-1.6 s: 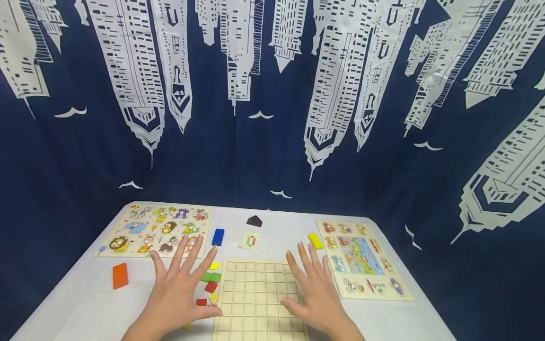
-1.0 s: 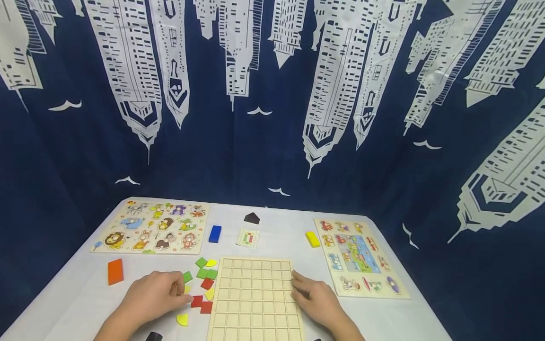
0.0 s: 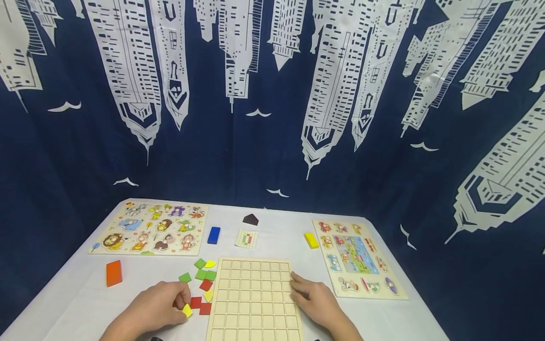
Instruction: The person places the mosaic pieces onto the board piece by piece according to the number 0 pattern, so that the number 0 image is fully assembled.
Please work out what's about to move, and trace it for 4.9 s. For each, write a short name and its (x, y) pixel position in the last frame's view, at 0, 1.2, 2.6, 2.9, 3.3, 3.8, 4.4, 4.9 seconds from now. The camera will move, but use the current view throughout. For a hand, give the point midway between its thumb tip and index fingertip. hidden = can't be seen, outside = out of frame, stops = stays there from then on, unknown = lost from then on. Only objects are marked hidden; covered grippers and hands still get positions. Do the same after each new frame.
yellow quarter-circle tile: (186, 311) (227, 276) (246, 276) stops
red square tile: (205, 285) (205, 285) (205, 285) (205, 285) (210, 282) (210, 283) (213, 276) (249, 269)
left hand: (194, 313) (233, 272) (205, 276) (213, 287) (213, 287) (214, 284) (219, 274) (254, 265)

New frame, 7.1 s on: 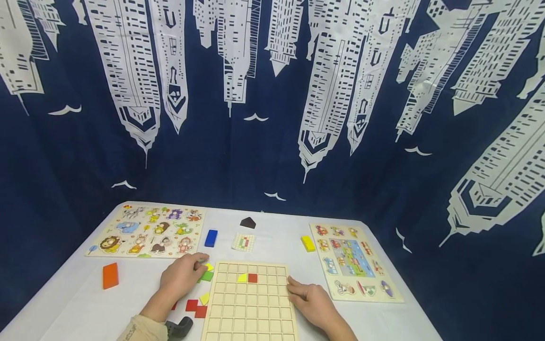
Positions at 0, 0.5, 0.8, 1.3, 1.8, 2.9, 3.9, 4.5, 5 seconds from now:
yellow quarter-circle tile: (209, 267) (207, 266) (208, 267) (211, 262) (241, 269) (264, 280) stops
green square tile: (197, 265) (197, 265) (197, 265) (197, 265) (197, 265) (197, 265) (199, 262) (205, 264) (237, 289)
left hand: (213, 265) (213, 268) (212, 266) (218, 258) (246, 265) (269, 271) (204, 265) (210, 266) (243, 292)

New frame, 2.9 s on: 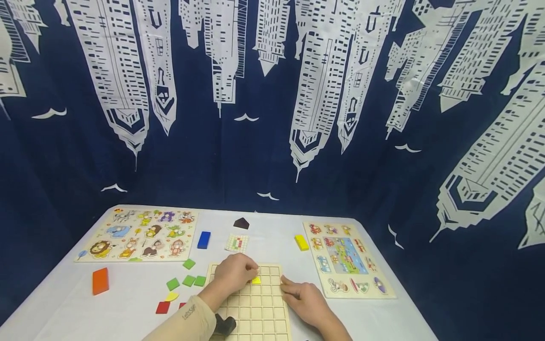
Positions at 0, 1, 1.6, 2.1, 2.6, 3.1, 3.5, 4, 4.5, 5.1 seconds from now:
green square tile: (189, 263) (190, 264) (196, 266) (229, 290) (237, 294) (235, 291) stops
left hand: (261, 272) (196, 267) (203, 268) (236, 293) (244, 298) (241, 294) (241, 293) (229, 279) (177, 279) (176, 282)

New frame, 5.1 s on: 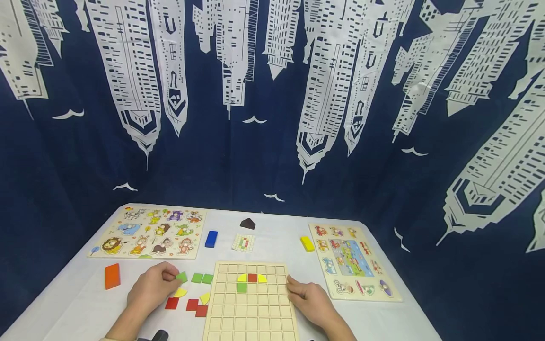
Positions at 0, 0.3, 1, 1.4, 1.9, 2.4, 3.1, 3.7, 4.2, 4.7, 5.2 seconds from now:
green square tile: (181, 277) (184, 276) (228, 287) (240, 293) (242, 299) stops
green square tile: (198, 278) (198, 278) (198, 278) (198, 278) (198, 278) (198, 278) (198, 278) (200, 279) (210, 281) (240, 309) (242, 310)
left hand: (185, 279) (187, 275) (233, 284) (246, 288) (247, 295) (229, 285) (203, 279) (201, 278) (214, 279) (245, 306) (246, 309)

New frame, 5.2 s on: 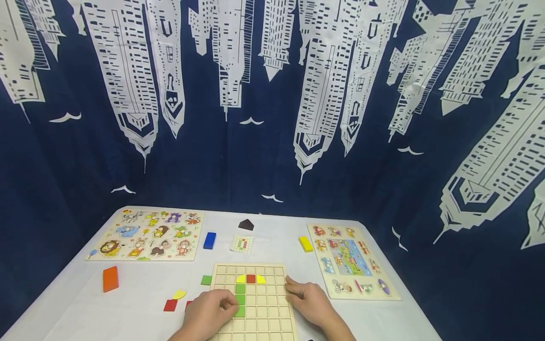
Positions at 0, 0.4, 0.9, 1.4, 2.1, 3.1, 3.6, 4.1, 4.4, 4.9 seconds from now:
yellow quarter-circle tile: (179, 295) (179, 295) (179, 295) (185, 286) (199, 283) (241, 329) (240, 325) stops
left hand: (244, 310) (230, 290) (190, 294) (194, 290) (211, 285) (245, 333) (246, 328) (245, 328) (246, 327) (212, 278)

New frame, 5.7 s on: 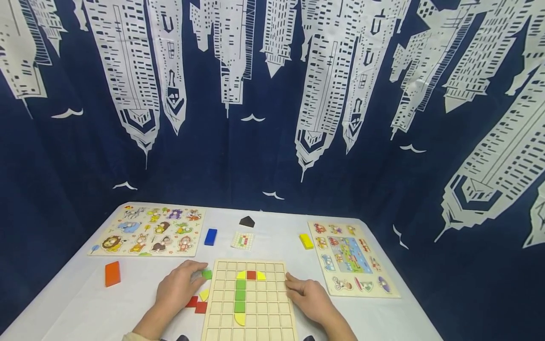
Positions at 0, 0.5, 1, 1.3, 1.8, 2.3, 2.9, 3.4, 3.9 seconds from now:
green square tile: (207, 275) (238, 298) (253, 321) stops
red square tile: (171, 300) (171, 300) (171, 300) (171, 300) (172, 300) (172, 300) (179, 295) (183, 291) (191, 284)
left hand: (212, 275) (244, 299) (259, 326) (257, 326) (198, 290) (180, 300) (185, 296) (189, 293) (198, 286)

